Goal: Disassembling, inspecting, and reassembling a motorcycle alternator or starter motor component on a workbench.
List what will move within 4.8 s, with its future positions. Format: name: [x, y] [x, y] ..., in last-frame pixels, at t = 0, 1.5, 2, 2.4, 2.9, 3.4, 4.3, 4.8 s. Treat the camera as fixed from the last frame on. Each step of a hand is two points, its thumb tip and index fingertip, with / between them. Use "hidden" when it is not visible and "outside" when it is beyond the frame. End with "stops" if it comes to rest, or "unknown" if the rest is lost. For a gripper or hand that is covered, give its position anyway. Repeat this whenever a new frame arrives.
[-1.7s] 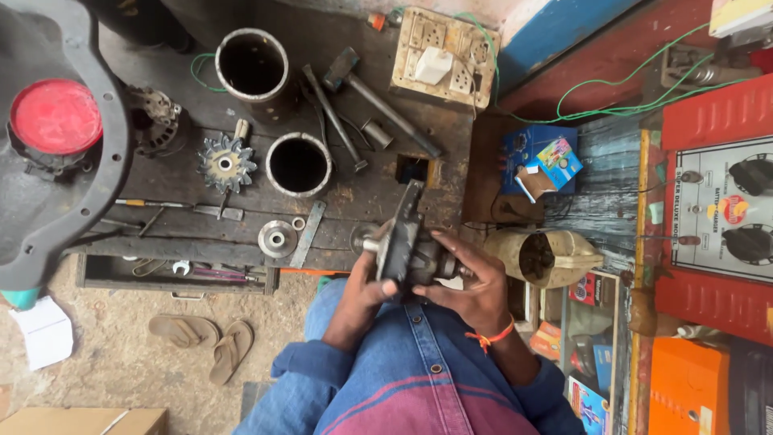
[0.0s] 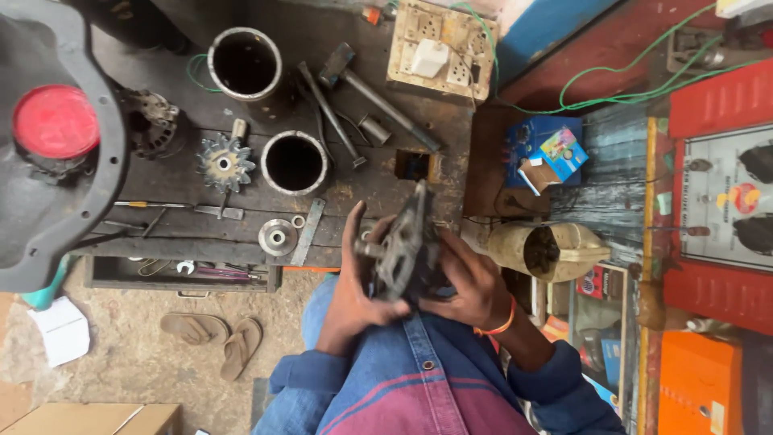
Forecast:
cast metal alternator end housing: [408, 249] [406, 234] [402, 235] [391, 207] [394, 194] [401, 207] [428, 211] [422, 209]
steel rotor shaft: [417, 260] [408, 249] [411, 254] hidden hidden hidden [443, 216] [434, 210]
left hand: [407, 309]/[359, 200] [394, 269]/[368, 195] [384, 252]/[368, 199] [401, 239]/[373, 178] [397, 236]/[395, 181] [401, 242]/[403, 182] [398, 193]/[385, 194] [396, 198]/[384, 198]
right hand: [415, 296]/[427, 235] [414, 268]/[402, 242] [402, 270]/[405, 240] [403, 249]/[419, 201] [459, 234]/[459, 223] [416, 176]/[409, 181] [465, 184]/[463, 189] [453, 185]/[454, 187]

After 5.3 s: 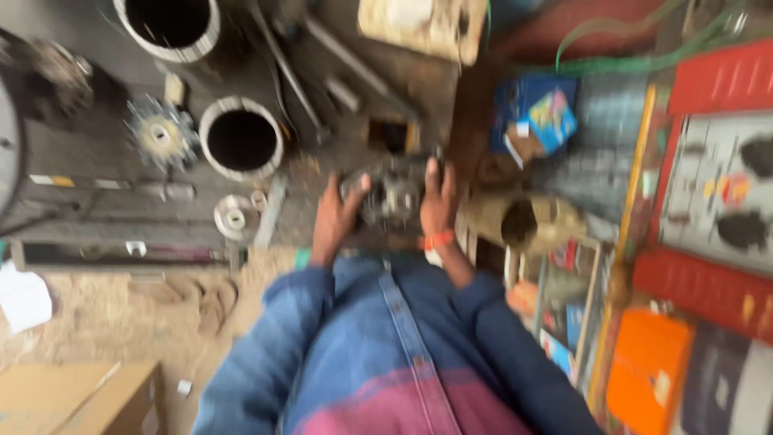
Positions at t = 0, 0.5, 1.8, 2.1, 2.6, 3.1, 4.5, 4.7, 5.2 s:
cast metal alternator end housing: [393, 193] [353, 195] [334, 188] [327, 194] [342, 154] [317, 221] [366, 173] [362, 174] [366, 169]
metal-handled hammer: [338, 51] [338, 51] [408, 207] [399, 224] [425, 157] [431, 195] [427, 107] stops
steel rotor shaft: [405, 199] [366, 201] [354, 179] [348, 181] [316, 123] stops
left hand: [365, 176]/[351, 172] [339, 203]/[328, 202] [309, 199]/[304, 196] [302, 205]/[300, 201] [328, 179]/[308, 169] [292, 232]/[286, 237] [267, 243]/[250, 222] [213, 236]/[190, 220] [164, 200]/[147, 180]
right hand: [434, 163]/[440, 159] [369, 157]/[376, 159] [422, 258]/[439, 214] [416, 264]/[425, 233] [425, 232]/[438, 222] [420, 243]/[421, 225] [384, 177]/[400, 153] [377, 178]/[396, 153] [408, 183]/[426, 165]

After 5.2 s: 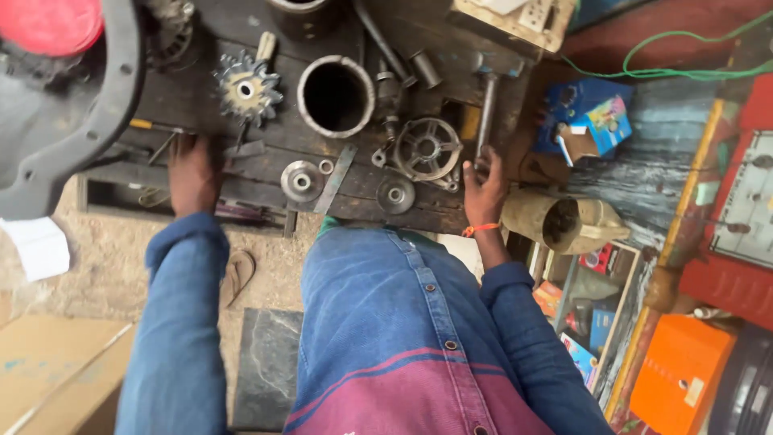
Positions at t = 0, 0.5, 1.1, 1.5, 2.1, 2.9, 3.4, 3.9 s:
cast metal alternator end housing: [426, 149] [426, 149] [431, 152] [431, 150] [432, 149] [436, 183] [420, 172] [430, 163]
short steel punch: [242, 150] [311, 200] [434, 146] [434, 146] [432, 145] [444, 155] [269, 166] hidden
left hand: [228, 162]/[216, 140] [331, 195]/[318, 177] [436, 143]/[436, 127] [437, 141]/[437, 124] [433, 144]/[438, 126] [445, 163]/[443, 147] [279, 163]/[271, 160] [253, 132]/[217, 125]
right hand: [468, 164]/[487, 148] [446, 159]/[464, 136] [445, 158]/[459, 128] [447, 159]/[461, 126] [447, 158]/[462, 126] [466, 157]/[496, 133] [429, 174]/[454, 143] [445, 160]/[470, 142]

